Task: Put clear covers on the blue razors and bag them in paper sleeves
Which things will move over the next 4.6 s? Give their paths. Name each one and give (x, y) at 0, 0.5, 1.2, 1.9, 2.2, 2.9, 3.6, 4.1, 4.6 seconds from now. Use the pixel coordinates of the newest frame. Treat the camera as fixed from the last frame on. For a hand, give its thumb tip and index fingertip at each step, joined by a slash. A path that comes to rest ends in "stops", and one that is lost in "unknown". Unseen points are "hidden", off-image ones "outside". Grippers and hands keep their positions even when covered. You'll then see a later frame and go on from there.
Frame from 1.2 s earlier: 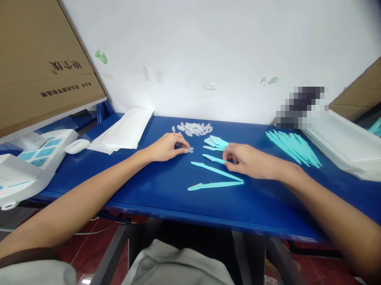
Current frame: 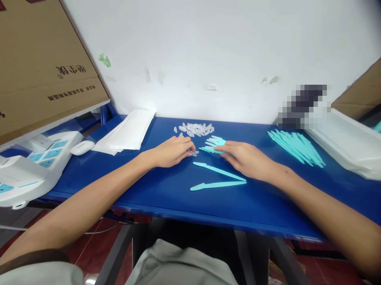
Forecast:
blue razor: (214, 151) (214, 153) (211, 156) (211, 158) (213, 151) (221, 144) hidden hidden hidden
blue razor: (220, 171) (220, 171) (220, 171) (220, 171) (220, 171) (220, 171) (220, 171) (218, 170) (212, 168)
blue razor: (218, 184) (218, 184) (218, 184) (218, 184) (218, 184) (218, 184) (218, 184) (217, 185) (214, 172)
clear razor cover: (195, 153) (196, 153) (197, 154) (202, 156) (203, 148) (208, 140) hidden hidden hidden
left hand: (193, 153)/(194, 154) (193, 152)/(193, 153) (194, 153)/(195, 155) (201, 156)/(200, 157) (200, 146)/(200, 150) (191, 140)/(191, 143) (177, 131)/(178, 135) (177, 133)/(178, 129) (179, 133)/(180, 138)
right hand: (224, 154)/(214, 151) (224, 155)/(216, 153) (219, 158)/(210, 154) (216, 159)/(205, 156) (216, 154)/(208, 150) (224, 149)/(215, 142) (222, 153)/(221, 148) (214, 192)/(210, 176) (217, 175)/(214, 175)

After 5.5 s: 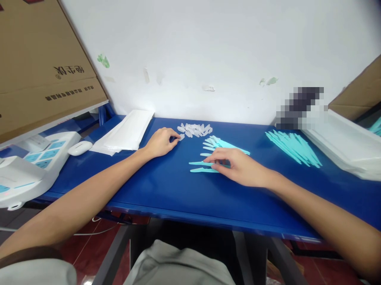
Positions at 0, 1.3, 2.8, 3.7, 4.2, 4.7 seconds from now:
blue razor: (210, 165) (210, 162) (207, 161) (208, 152) (207, 152) (213, 147)
blue razor: (210, 171) (210, 165) (207, 163) (212, 157) stops
clear razor cover: (182, 137) (186, 146) (187, 146) stops
clear razor cover: hidden hidden (177, 135) (182, 132) (189, 142) (191, 146)
left hand: (178, 139)/(181, 140) (183, 144)/(193, 140) (173, 140)/(177, 139) (188, 138)/(187, 130) (190, 142)/(189, 142) (185, 146)/(190, 147)
right hand: (212, 165)/(203, 165) (216, 167)/(212, 166) (219, 165)/(216, 169) (223, 158)/(206, 149) (221, 158)/(205, 149) (225, 151)/(212, 142)

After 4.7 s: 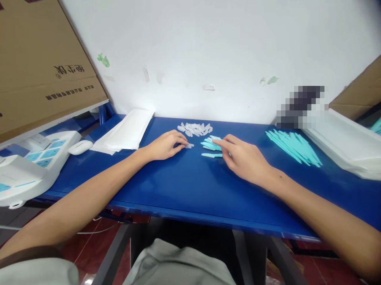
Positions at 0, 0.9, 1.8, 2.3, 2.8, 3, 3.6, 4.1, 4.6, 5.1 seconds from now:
blue razor: (213, 146) (212, 151) (213, 155) (212, 158) (211, 158) (211, 158) (211, 157) (213, 160) (216, 157) (211, 150)
clear razor cover: (189, 146) (188, 147) (196, 154) (196, 156) (197, 157) (197, 157) (199, 157) (202, 159) (202, 154) (202, 151)
clear razor cover: (191, 145) (189, 144) (196, 152) (196, 155) (197, 155) (197, 155) (199, 155) (202, 158) (203, 152) (203, 149)
left hand: (185, 146)/(190, 147) (187, 147)/(189, 145) (193, 153)/(196, 154) (195, 155)/(199, 158) (195, 157)/(199, 158) (195, 157)/(199, 157) (196, 157)/(198, 156) (197, 160)/(200, 160) (197, 151)/(194, 157) (199, 148)/(187, 158)
right hand: (225, 150)/(212, 142) (219, 155)/(214, 152) (219, 157)/(209, 150) (217, 160)/(209, 157) (217, 159)/(209, 153) (217, 158)/(210, 152) (218, 156)/(213, 159) (215, 163)/(206, 159) (216, 160)/(206, 156) (216, 154)/(208, 151)

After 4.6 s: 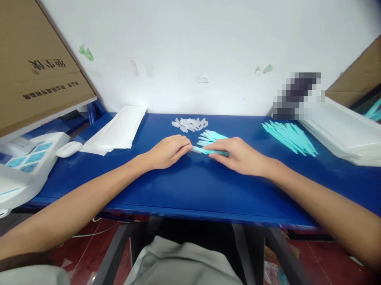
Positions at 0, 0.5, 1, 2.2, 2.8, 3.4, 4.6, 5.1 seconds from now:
blue razor: (211, 152) (206, 145) (205, 146) hidden hidden hidden hidden hidden
blue razor: (212, 154) (206, 147) (204, 149) hidden hidden hidden hidden hidden
bunch of capped blue razors: (215, 139) (215, 139) (215, 139) (218, 142) (215, 145) (256, 109) (214, 140) (215, 144)
white paper sleeve: (121, 128) (121, 128) (121, 128) (115, 128) (118, 130) hidden (156, 107) (154, 150)
left hand: (192, 147)/(189, 154) (194, 144)/(182, 155) (198, 145)/(186, 157) (154, 119)/(150, 114) (146, 126)/(132, 112) unknown
right hand: (211, 155)/(201, 151) (212, 149)/(203, 146) (209, 151)/(202, 146) (219, 148)/(215, 130) (222, 156)/(214, 150) (231, 117)/(240, 118) (219, 144)/(223, 149) (218, 148)/(224, 152)

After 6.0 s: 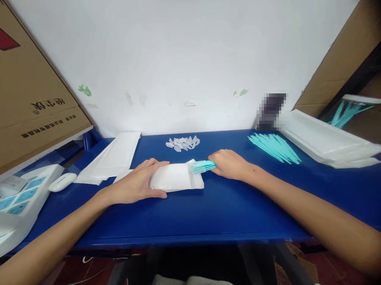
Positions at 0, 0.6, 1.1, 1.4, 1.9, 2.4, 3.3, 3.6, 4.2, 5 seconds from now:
bunch of capped blue razors: (206, 166) (197, 162) (187, 85) hidden hidden hidden hidden hidden hidden hidden
white paper sleeve: (164, 178) (161, 174) (159, 143) (164, 145) (281, 104) outside (326, 135) (322, 137) stops
small bunch of blue razors: hidden hidden hidden hidden hidden hidden hidden hidden (256, 141) (195, 168)
left hand: (167, 194)/(170, 163) (171, 180)/(175, 162) (168, 141)/(168, 130) (173, 148)/(172, 134) (137, 128)/(147, 132) (152, 145)/(151, 148) (154, 142)/(154, 145) (158, 148)/(160, 149) (162, 155)/(165, 156) unknown
right hand: (210, 166)/(215, 169) (205, 157)/(202, 159) (183, 72)/(201, 70) (192, 110)/(185, 98) unknown

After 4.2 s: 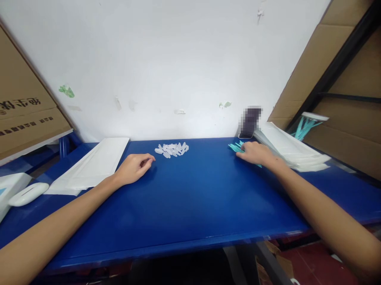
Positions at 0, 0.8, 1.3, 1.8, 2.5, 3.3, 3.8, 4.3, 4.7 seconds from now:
small bunch of blue razors: (239, 148) (184, 174) (188, 176) (190, 174) (187, 175) (188, 178) stops
right hand: (236, 153)/(242, 155) (183, 178)/(182, 172) (194, 171)/(196, 171) (195, 168)/(195, 171) (194, 182)/(199, 182) (198, 178)/(200, 182) (196, 178)/(203, 183) (194, 182)/(191, 185) (194, 181)/(193, 182)

